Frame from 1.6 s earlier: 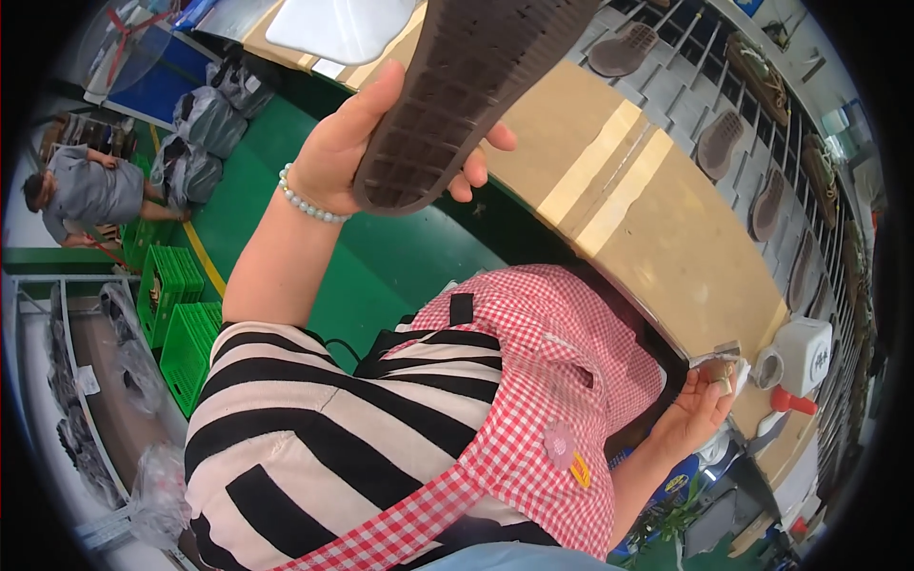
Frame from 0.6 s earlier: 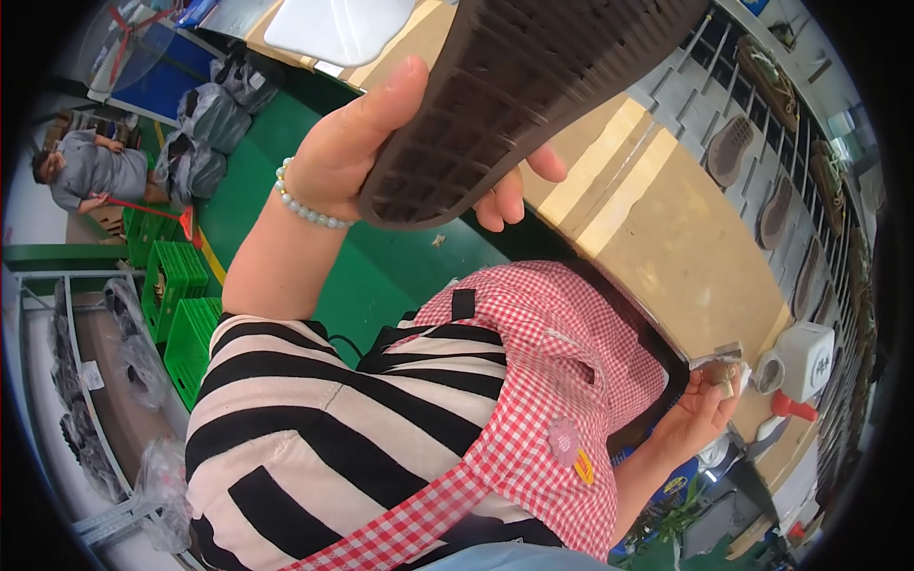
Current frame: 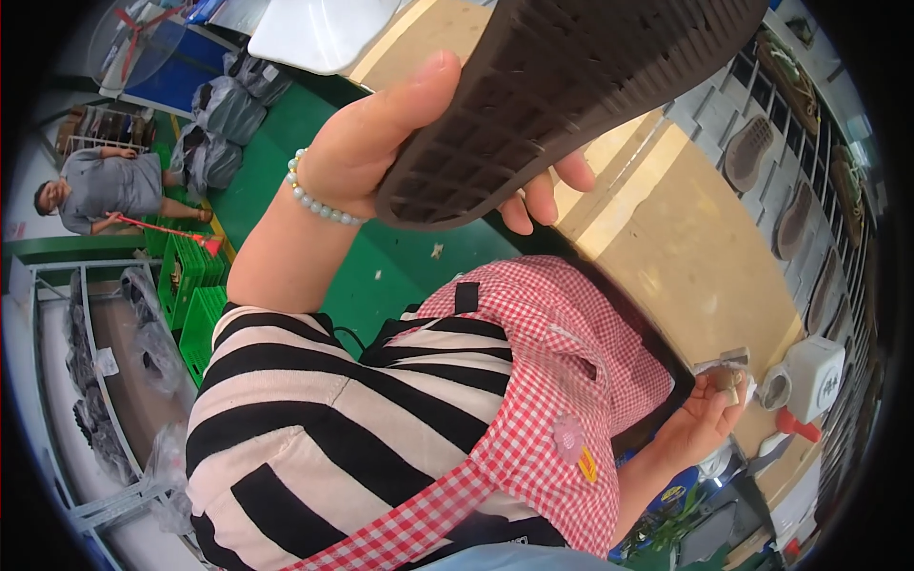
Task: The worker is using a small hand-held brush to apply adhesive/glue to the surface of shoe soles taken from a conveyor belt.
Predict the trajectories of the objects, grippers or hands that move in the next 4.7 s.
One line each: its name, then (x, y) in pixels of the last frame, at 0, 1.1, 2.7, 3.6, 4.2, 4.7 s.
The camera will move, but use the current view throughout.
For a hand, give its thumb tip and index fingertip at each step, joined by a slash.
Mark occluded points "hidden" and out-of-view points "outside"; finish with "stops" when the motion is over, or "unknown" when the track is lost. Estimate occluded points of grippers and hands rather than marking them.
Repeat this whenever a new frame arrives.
small glue brush: (727, 370) (724, 411) (759, 425) (741, 358) (670, 356) (653, 370)
brown rubber shoe sole: (550, 97) (738, 309) (696, 285) (705, 323) (706, 317) (707, 328)
left hand: (420, 28)/(579, 98) (775, 236)/(773, 257) (695, 256)/(714, 286) (706, 300)/(722, 337) (700, 294)/(718, 328) (706, 305)/(722, 339)
right hand: (723, 395)/(738, 371) (717, 436)/(737, 409) (758, 425)/(766, 420) (729, 392)/(768, 368) (671, 390)/(698, 361) (659, 405)/(668, 382)

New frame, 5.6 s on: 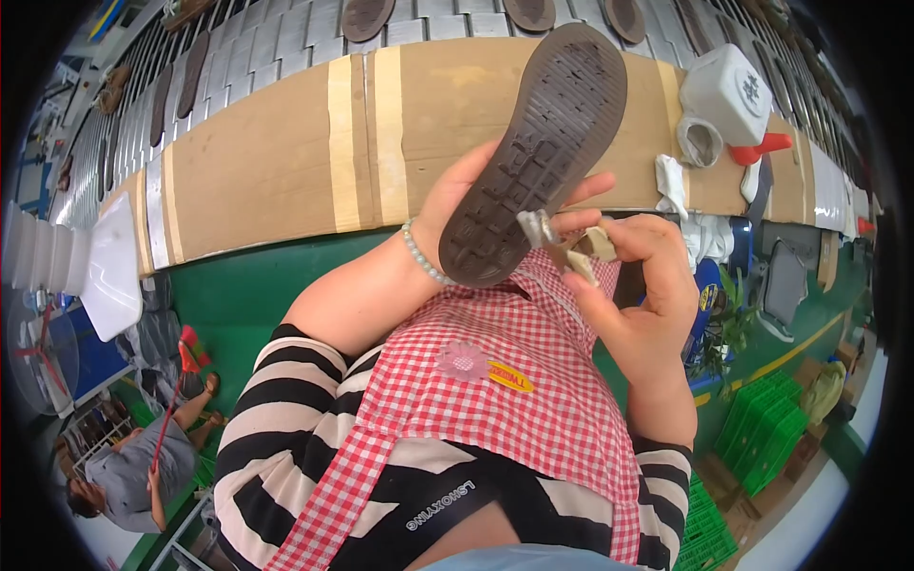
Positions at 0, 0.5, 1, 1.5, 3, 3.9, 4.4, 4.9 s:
small glue brush: (563, 244) (605, 209) (689, 152) (707, 146) (488, 267) (515, 238) (566, 241) (568, 221)
brown rubber shoe sole: (536, 157) (544, 168) (530, 159) (402, 112) (532, 161) (546, 175) (539, 160) (533, 136)
left hand: (507, 128)/(580, 136) (522, 150)/(584, 157) (507, 137)/(570, 145) (362, 84)/(412, 59) (512, 129)/(557, 121) (549, 151)/(588, 138) (518, 118)/(586, 125) (535, 118)/(575, 92)
right hand: (570, 277)/(606, 231) (606, 245)/(640, 210) (698, 172)/(724, 146) (706, 157)/(720, 137) (535, 294)/(509, 261) (566, 267)/(543, 244) (610, 271)/(603, 229) (591, 250)/(617, 203)

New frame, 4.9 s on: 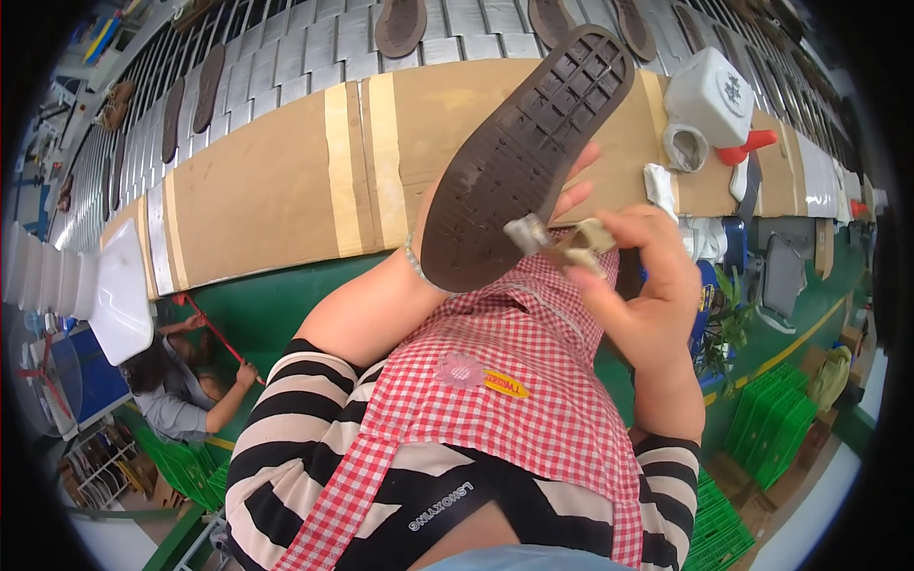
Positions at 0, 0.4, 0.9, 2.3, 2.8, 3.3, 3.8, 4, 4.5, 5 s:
small glue brush: (554, 243) (573, 224) (639, 182) (750, 193) (712, 160) (690, 177) (528, 219) (500, 259) (491, 303) (540, 285)
brown rubber shoe sole: (521, 160) (536, 168) (466, 148) hidden (359, 31) stops
brown rubber shoe sole: (207, 89) (207, 89) (207, 89) (299, 22) (428, 149) (504, 172) (531, 191) (528, 189) (533, 206) (528, 187)
left hand: (520, 147)/(559, 116) (540, 173)/(565, 137) (400, 117)/(478, 110) (229, 85)/(326, 16) (370, 154)/(419, 147) (476, 158)/(529, 149) (495, 183)/(558, 186) (502, 174)/(555, 180) (513, 185)/(574, 194) (493, 159)/(562, 156)
right hand: (577, 268)/(600, 224) (595, 246)/(621, 203) (653, 219)/(683, 176) (757, 203)/(775, 187) (712, 172)/(728, 155) (699, 212)/(726, 165) (579, 247)/(562, 207) (551, 282)/(528, 252) (535, 334)/(513, 320) (552, 323)/(586, 272)

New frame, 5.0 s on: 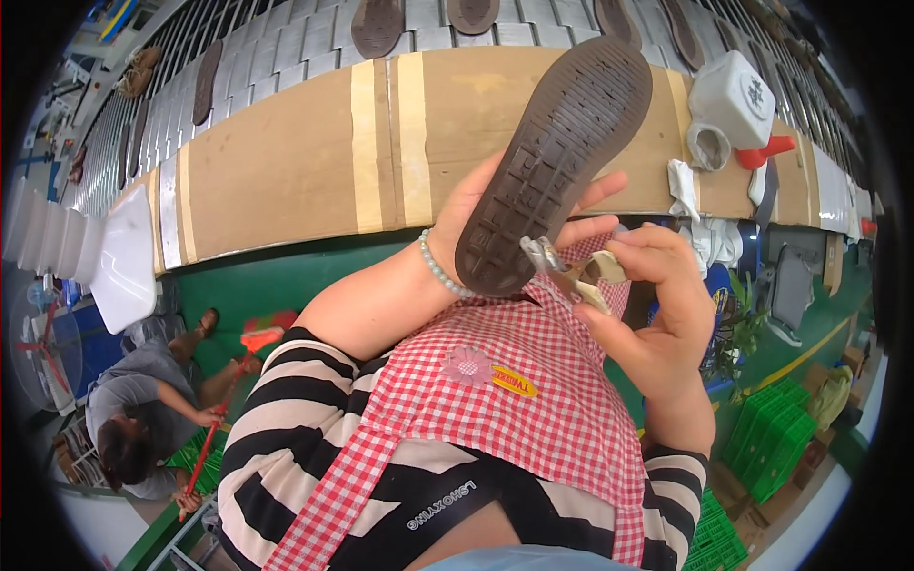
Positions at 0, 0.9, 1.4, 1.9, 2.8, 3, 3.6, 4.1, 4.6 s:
small glue brush: (567, 268) (625, 205) (739, 156) (714, 151) (528, 194) (492, 258) (496, 280) (578, 251) (563, 231)
brown rubber shoe sole: (553, 167) (561, 179) (542, 145) (444, 133) (548, 152) (544, 159) (535, 178) (539, 160) (534, 133)
left hand: (517, 137)/(588, 138) (528, 161)/(592, 165) (501, 123)/(569, 124) (380, 95)/(434, 79) (509, 127)/(573, 118) (523, 135)/(579, 133) (541, 153)/(578, 150) (529, 129)/(583, 124) (508, 116)/(574, 105)
right hand: (577, 309)/(615, 255) (638, 244)/(672, 204) (739, 177)/(765, 155) (714, 160)/(727, 141) (574, 232)/(565, 184) (547, 286)/(525, 247) (541, 310)/(519, 287) (611, 289)/(626, 234) (586, 257)/(611, 210)

